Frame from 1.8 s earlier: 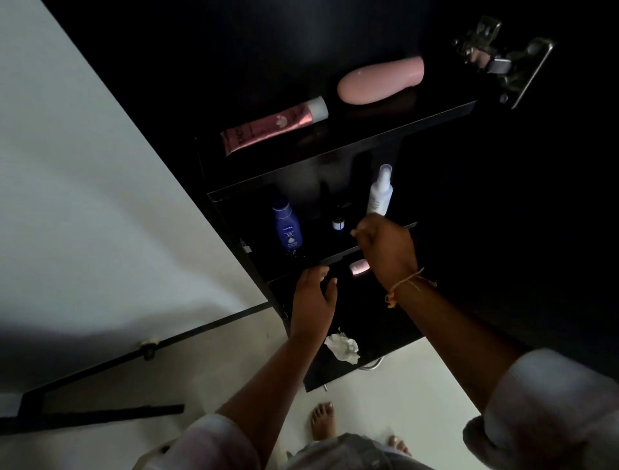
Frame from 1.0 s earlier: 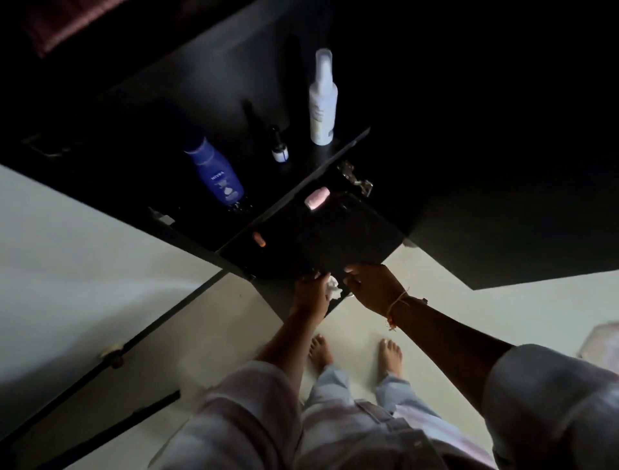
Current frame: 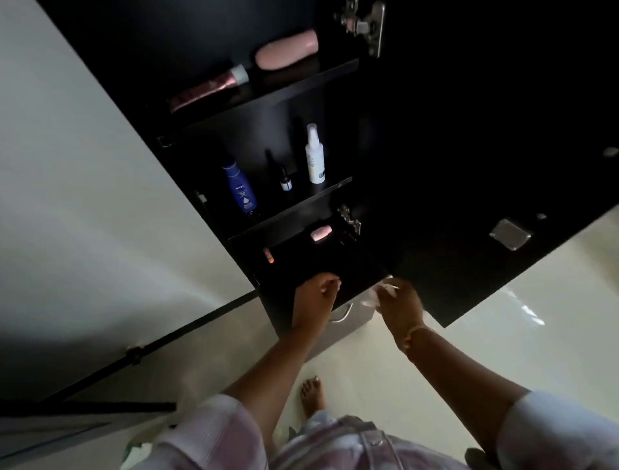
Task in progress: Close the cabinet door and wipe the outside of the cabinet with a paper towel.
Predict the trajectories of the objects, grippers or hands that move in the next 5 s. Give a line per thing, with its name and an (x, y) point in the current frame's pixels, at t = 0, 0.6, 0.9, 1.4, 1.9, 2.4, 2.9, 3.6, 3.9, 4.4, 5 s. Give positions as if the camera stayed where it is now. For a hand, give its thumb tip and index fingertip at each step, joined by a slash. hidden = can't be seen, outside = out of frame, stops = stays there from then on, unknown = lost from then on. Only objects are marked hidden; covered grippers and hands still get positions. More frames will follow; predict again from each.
crumpled white paper towel: (379, 294) (498, 326) (454, 353) (344, 316) (260, 288) (246, 266) (283, 277) (383, 259) (367, 237) (377, 263) (326, 252)
black mirrored cabinet door: (493, 145) (494, 153) (460, 156) (307, 163) (295, 155) (294, 145) (296, 156) (278, 212) stops
left hand: (335, 282)/(337, 278) (383, 343)/(378, 326) (403, 360)/(387, 339) (271, 302)/(273, 312) (231, 263)/(249, 269) (239, 264)/(235, 248) (262, 273)/(255, 259) (345, 290)/(333, 266) (343, 293)/(333, 268) (343, 293)/(334, 270) (344, 293)/(325, 268)
right hand: (372, 291)/(375, 286) (496, 319)/(490, 295) (444, 344)/(429, 327) (309, 320)/(286, 288) (277, 285)/(254, 251) (263, 271)/(244, 234) (292, 278)/(282, 266) (390, 282)/(374, 271) (368, 250)/(355, 241) (386, 274)/(376, 268) (327, 261)/(323, 260)

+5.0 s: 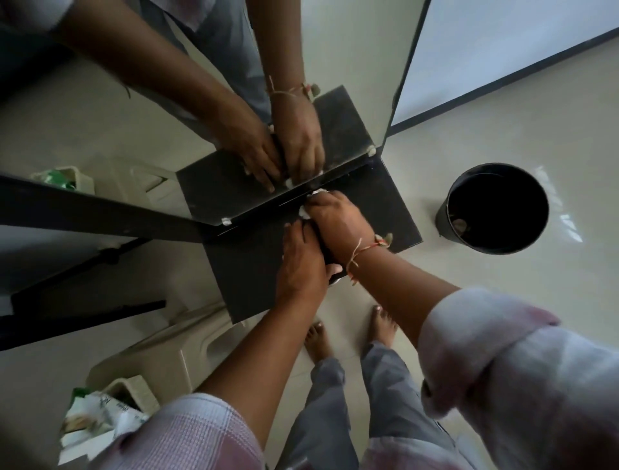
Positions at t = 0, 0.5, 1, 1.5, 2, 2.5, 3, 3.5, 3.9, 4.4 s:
crumpled white paper towel: (310, 204) (372, 175) (382, 184) (343, 256) (306, 222) (337, 252) (377, 210) (346, 189) (232, 239) (247, 224)
left hand: (336, 268)/(310, 221) (306, 283)/(278, 240) (306, 284)/(280, 244) (305, 283)/(280, 243) (304, 285)/(279, 243) (285, 292)/(275, 242) (274, 297)/(269, 250) (274, 298)/(264, 252) (224, 305)/(216, 280) (222, 308)/(221, 279)
right hand: (313, 215)/(309, 208) (378, 179)/(373, 172) (389, 191)/(381, 183) (355, 274)/(338, 260) (311, 236)/(304, 226) (341, 262)/(337, 255) (379, 221)/(375, 214) (341, 197)/(334, 189) (224, 256)/(225, 247) (253, 230)/(253, 227)

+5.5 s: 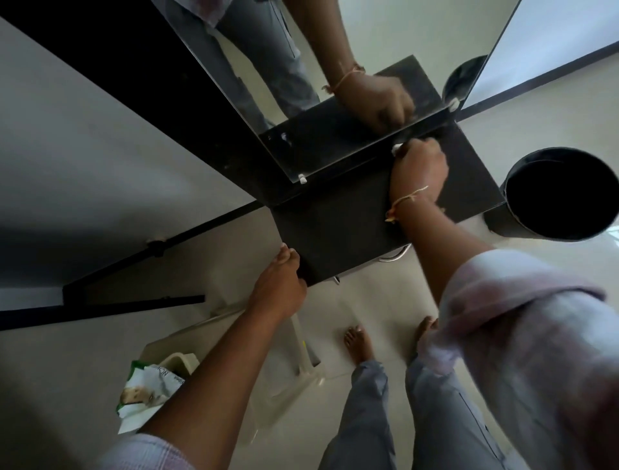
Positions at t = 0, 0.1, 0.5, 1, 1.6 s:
crumpled white paper towel: (399, 149) (375, 159) (286, 244) (464, 196) outside
left hand: (297, 273)/(292, 244) (296, 273)/(293, 244) (287, 283)/(276, 251) (343, 289)/(330, 263) outside
right hand: (408, 149)/(406, 152) (383, 163)/(382, 164) (298, 251)/(294, 253) (470, 204)/(466, 206) outside

